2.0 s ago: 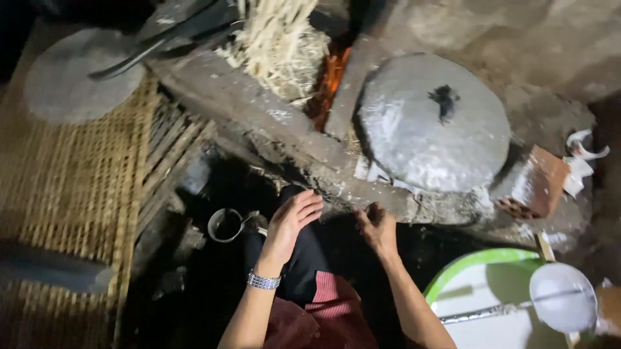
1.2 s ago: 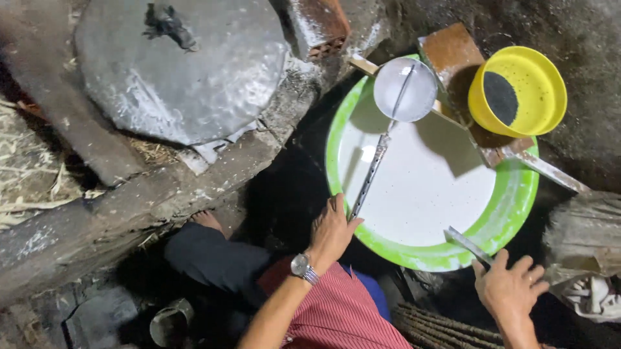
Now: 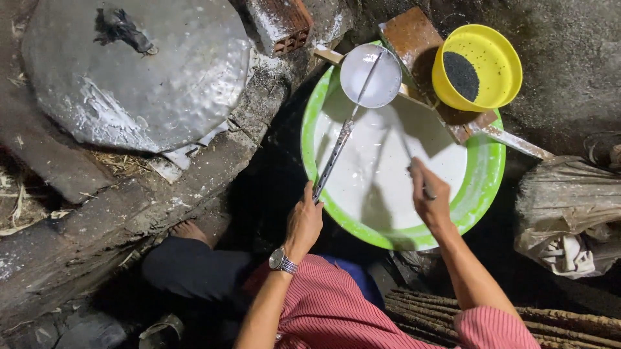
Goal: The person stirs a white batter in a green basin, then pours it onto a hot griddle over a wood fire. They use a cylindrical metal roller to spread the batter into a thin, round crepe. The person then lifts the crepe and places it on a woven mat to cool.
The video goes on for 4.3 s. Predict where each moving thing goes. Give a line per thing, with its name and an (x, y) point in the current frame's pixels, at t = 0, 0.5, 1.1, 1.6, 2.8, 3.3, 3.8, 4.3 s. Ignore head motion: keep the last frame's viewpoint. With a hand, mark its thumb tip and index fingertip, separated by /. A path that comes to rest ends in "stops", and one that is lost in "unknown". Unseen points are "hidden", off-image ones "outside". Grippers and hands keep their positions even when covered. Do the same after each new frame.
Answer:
small long-handled ladle: (408, 153) (443, 211) (395, 149) (384, 173) (428, 62) (441, 145) (405, 232) (395, 242)
right hand: (414, 170)/(414, 158) (459, 221)/(461, 248) (416, 173)/(414, 164) (403, 177)/(399, 174) (474, 85)/(470, 74) (506, 172)/(483, 178) (402, 250)/(414, 231) (461, 75)/(462, 70)

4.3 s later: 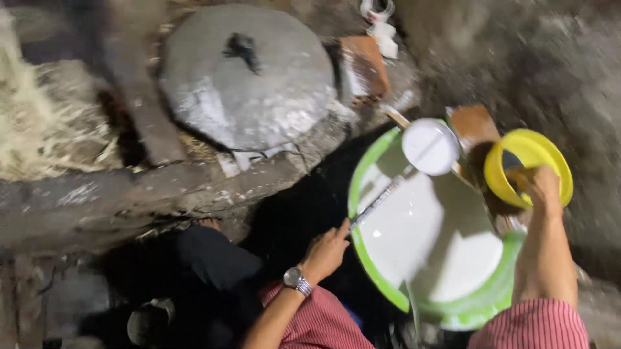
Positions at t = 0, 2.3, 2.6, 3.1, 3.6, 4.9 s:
left hand: (347, 244)/(348, 219) outside outside outside outside outside
right hand: (509, 173)/(511, 170) (210, 167)/(226, 170) (179, 208)/(195, 206) outside outside outside

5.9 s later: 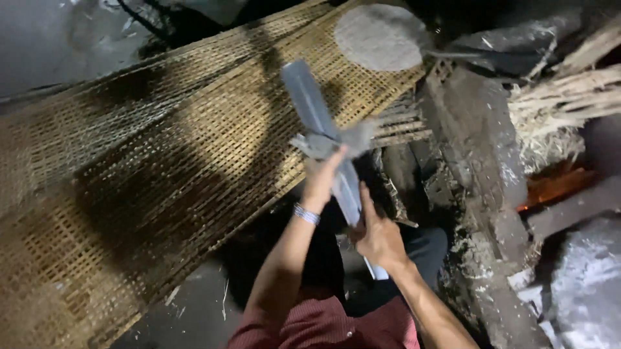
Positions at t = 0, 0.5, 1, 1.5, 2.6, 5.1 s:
cylindrical metal roller: (335, 170) (324, 191) (314, 211) (306, 126) (279, 113) (279, 113)
gray cloth rag: (332, 143) (344, 167) (149, 150) hidden hidden hidden
large domed metal lid: (589, 286) (589, 286) (589, 286) (589, 286) (589, 286) outside
left hand: (351, 146)/(332, 144) (318, 172)/(323, 166) (187, 143)/(124, 157) (332, 145)/(295, 142) (444, 206)/(452, 192) (499, 275)/(532, 245)
right hand: (347, 235)/(364, 187) (348, 244)/(335, 242) (353, 278)/(350, 226) (378, 231)/(387, 196) (569, 319)/(573, 313) outside

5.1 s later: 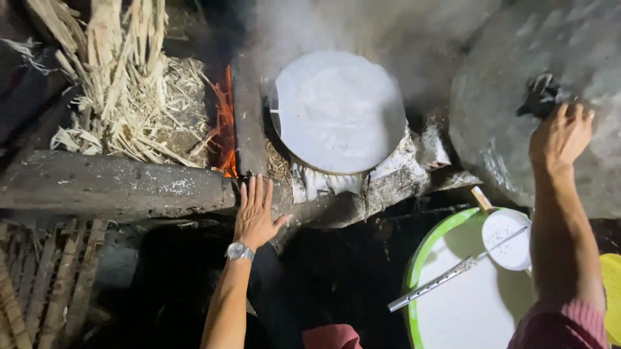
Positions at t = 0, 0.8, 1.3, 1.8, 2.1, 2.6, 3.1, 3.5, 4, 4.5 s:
cylindrical metal roller: outside outside outside (302, 213) (317, 142) (304, 126) (356, 127) (427, 143) (427, 136) (406, 130)
large domed metal lid: (543, 102) hidden hidden hidden hidden hidden (488, 132) stops
thin bamboo stick: hidden (177, 343) (177, 343) (177, 343) outside outside (82, 218) (262, 214) (273, 217) (273, 210)
left hand: (290, 215)/(270, 179) outside outside (201, 258)/(184, 245) (194, 287)/(209, 274) outside (130, 278)/(106, 248) (247, 306)/(245, 273) (251, 301)/(254, 271) (257, 292)/(256, 265)

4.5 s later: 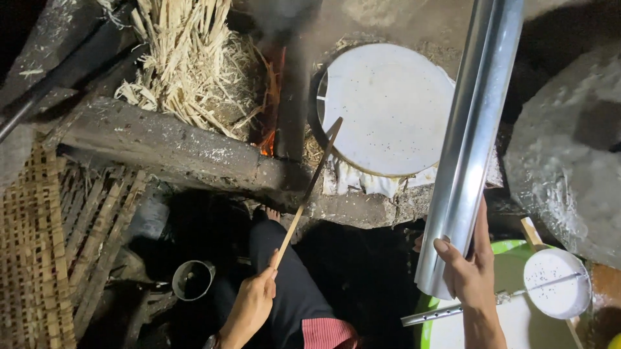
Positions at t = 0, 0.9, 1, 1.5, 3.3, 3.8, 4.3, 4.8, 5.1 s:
cylindrical metal roller: (470, 143) (432, 137) (413, 132) (378, 111) hidden (388, 94) (222, 190) (269, 161) (308, 155)
thin bamboo stick: (304, 201) (337, 171) (343, 153) (353, 128) outside hidden hidden hidden hidden
thin round white crepe: (390, 109) (390, 109) (387, 110) (393, 105) hidden (394, 29) (236, 141) (340, 125) (387, 120)
left hand: (274, 278)/(277, 252) (317, 227)/(318, 216) (328, 197)/(331, 196) (338, 172)/(340, 169) outside (191, 273)/(182, 264) (277, 303)/(183, 233) (281, 274)/(230, 191) (305, 262)/(268, 179)
right hand: (435, 242)/(481, 187) (411, 233)/(445, 187) (393, 194)/(431, 166) (355, 155)/(385, 131) unknown

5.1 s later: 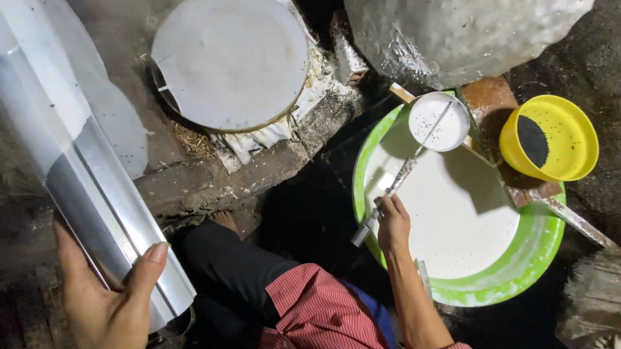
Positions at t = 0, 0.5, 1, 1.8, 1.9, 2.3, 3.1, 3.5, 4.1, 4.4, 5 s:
wide shallow metal ladle: (429, 136) (401, 118) (270, 77) (224, 25) (211, 27) (231, 77) (219, 61) (222, 93) (235, 45) (202, 52) (209, 98)
cylindrical metal roller: (78, 160) (85, 154) (85, 148) (93, 135) (93, 135) (94, 131) (99, 133) (100, 135) (99, 120) (101, 121) (95, 142)
thin round white crepe: (53, 92) (30, 72) (22, 73) (30, 69) (28, 69) (29, 63) (41, 64) (46, 64) (41, 49) (40, 50) (37, 73)
left hand: (155, 247)/(61, 204) (167, 241)/(79, 208) (167, 226)/(78, 196) (170, 215)/(87, 188) (170, 213)/(86, 186) (170, 212)/(93, 184) (168, 212)/(90, 182) (169, 211)/(89, 178) (169, 201)/(89, 169) (169, 200)/(90, 169) (166, 216)/(85, 181)
right hand: (385, 197)/(388, 192) (408, 197)/(401, 195) (318, 142)/(317, 153) (305, 89)/(305, 71) (300, 95)/(297, 76) (280, 132)/(282, 117) (264, 116)/(267, 105) (273, 154)/(275, 140) (280, 102)/(281, 91) (254, 103)/(256, 93) (262, 153)/(266, 140)

